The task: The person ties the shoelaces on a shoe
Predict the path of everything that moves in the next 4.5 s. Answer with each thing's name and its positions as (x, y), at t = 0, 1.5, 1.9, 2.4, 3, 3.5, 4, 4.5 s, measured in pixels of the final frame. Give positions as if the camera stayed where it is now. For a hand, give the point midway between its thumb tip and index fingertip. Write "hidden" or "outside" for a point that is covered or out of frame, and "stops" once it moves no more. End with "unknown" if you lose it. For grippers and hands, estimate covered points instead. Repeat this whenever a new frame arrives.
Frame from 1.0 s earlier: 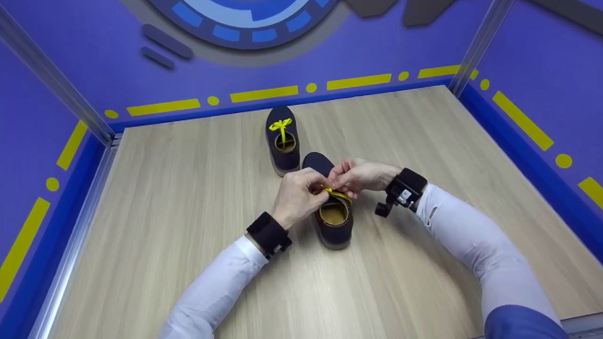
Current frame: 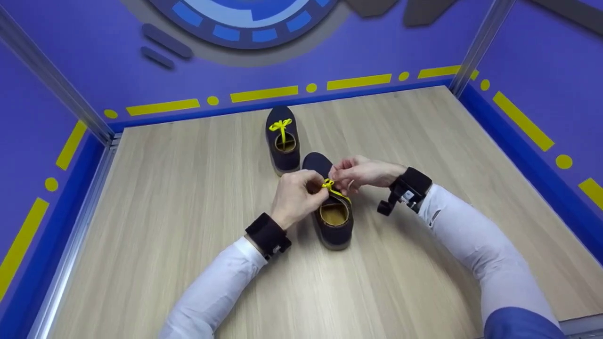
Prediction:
dark shoe with yellow laces: (329, 201) (329, 201) (329, 201) (329, 200) (331, 192) (331, 177) (329, 163) (324, 143)
yellow shoelace: (330, 187) (326, 188) (324, 192) (326, 189) (329, 180) (330, 165) (328, 151) (323, 133)
left hand: (327, 191) (319, 196) (314, 201) (318, 200) (329, 195) (326, 178) (322, 162) (318, 145)
right hand: (335, 185) (340, 189) (341, 194) (344, 189) (345, 190) (345, 177) (343, 162) (338, 143)

